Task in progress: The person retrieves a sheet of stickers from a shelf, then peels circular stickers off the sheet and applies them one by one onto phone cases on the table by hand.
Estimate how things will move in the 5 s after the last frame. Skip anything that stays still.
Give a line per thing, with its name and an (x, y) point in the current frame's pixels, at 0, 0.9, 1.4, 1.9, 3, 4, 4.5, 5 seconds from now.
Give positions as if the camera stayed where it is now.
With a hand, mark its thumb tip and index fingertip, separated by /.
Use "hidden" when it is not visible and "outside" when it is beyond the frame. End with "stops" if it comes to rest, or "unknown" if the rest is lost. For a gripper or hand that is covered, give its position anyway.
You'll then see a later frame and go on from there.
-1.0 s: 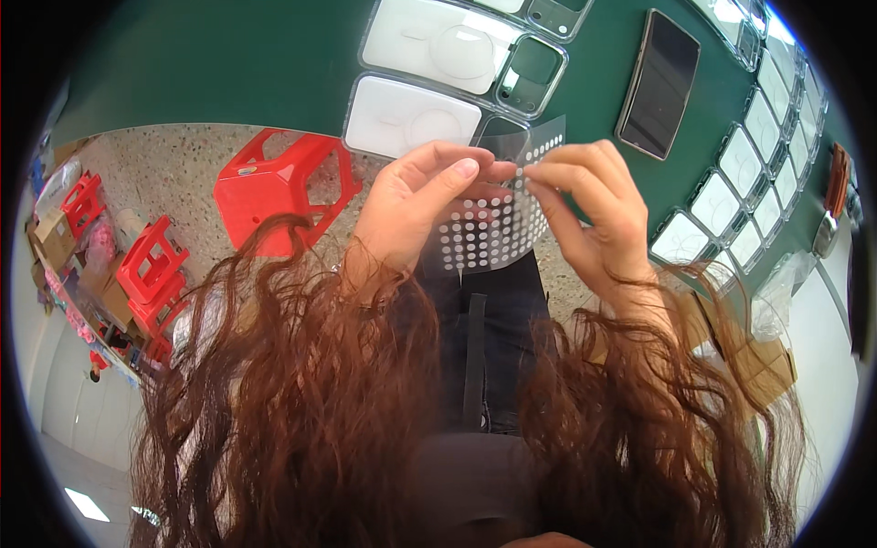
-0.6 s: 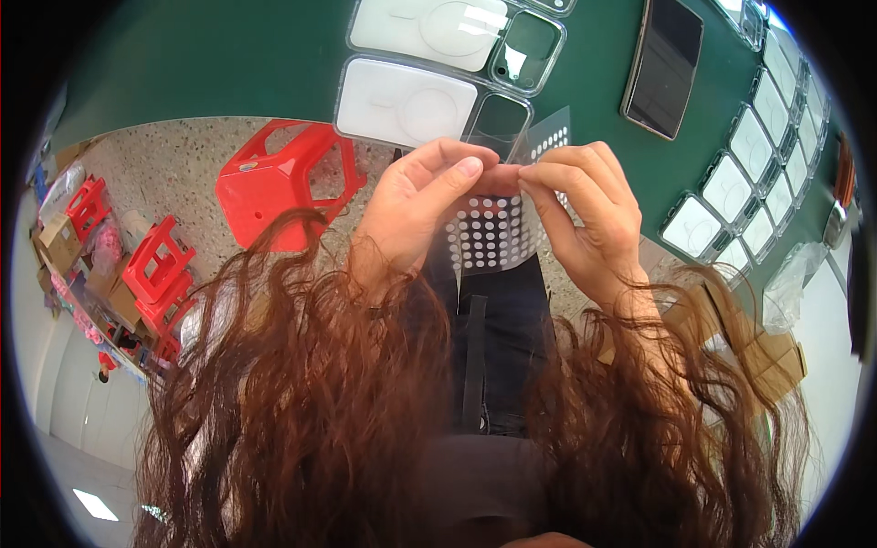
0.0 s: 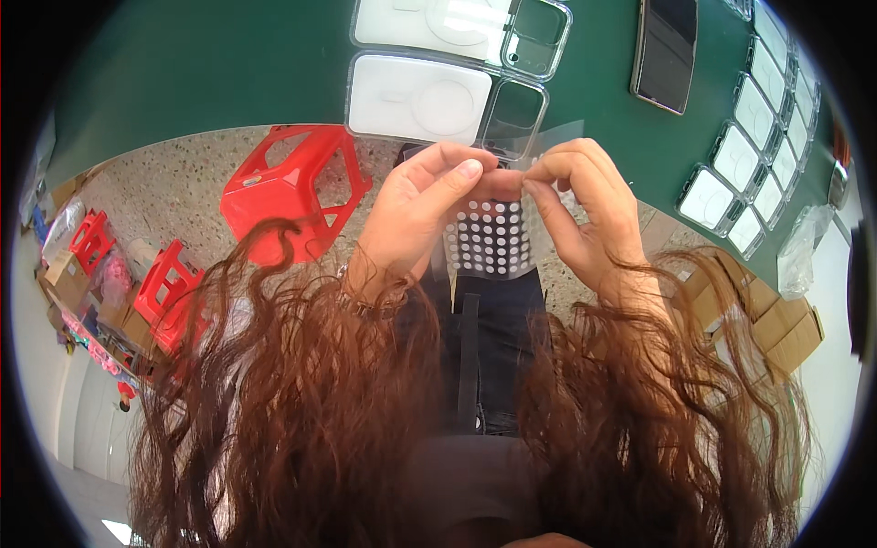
clear sheet of round white stickers: (504, 205) (496, 192) (497, 178) (500, 199) (501, 189) (512, 185) (489, 373) (48, 363)
small round white sticker: (525, 178) (540, 68) (547, 68) (547, 68) (547, 68) (547, 68) hidden hidden
left hand: (472, 161)/(492, 160) (473, 179)/(480, 176) (474, 177)/(479, 172) (460, 157)/(477, 159) (478, 195)/(487, 187) (491, 190)/(500, 180) (466, 396)/(480, 363) (108, 406)/(86, 360)
right hand: (536, 184)/(540, 174) (553, 67)/(558, 59) (569, 79)/(556, 54) (551, 152)/(539, 123) (541, 158)/(543, 151) (550, 178)/(533, 150) (543, 340)/(536, 322) unknown

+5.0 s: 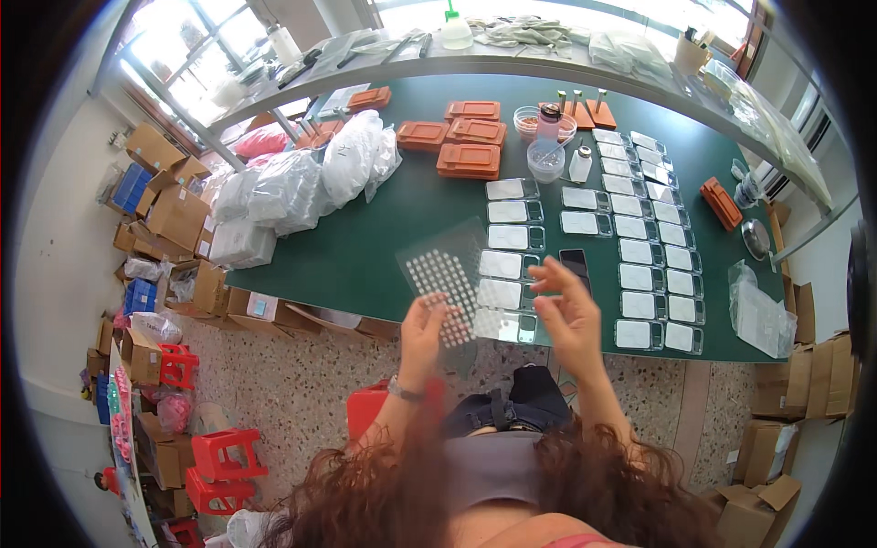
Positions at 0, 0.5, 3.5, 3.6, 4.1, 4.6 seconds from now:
clear sheet of round white stickers: (447, 285) (359, 66) hidden hidden hidden hidden
left hand: (439, 304)/(443, 296) (345, 76)/(338, 75) (434, 287)/(416, 278) (429, 284)/(409, 276) stops
right hand: (536, 300)/(546, 260) (727, 168)/(699, 44) (585, 331)/(599, 309) stops

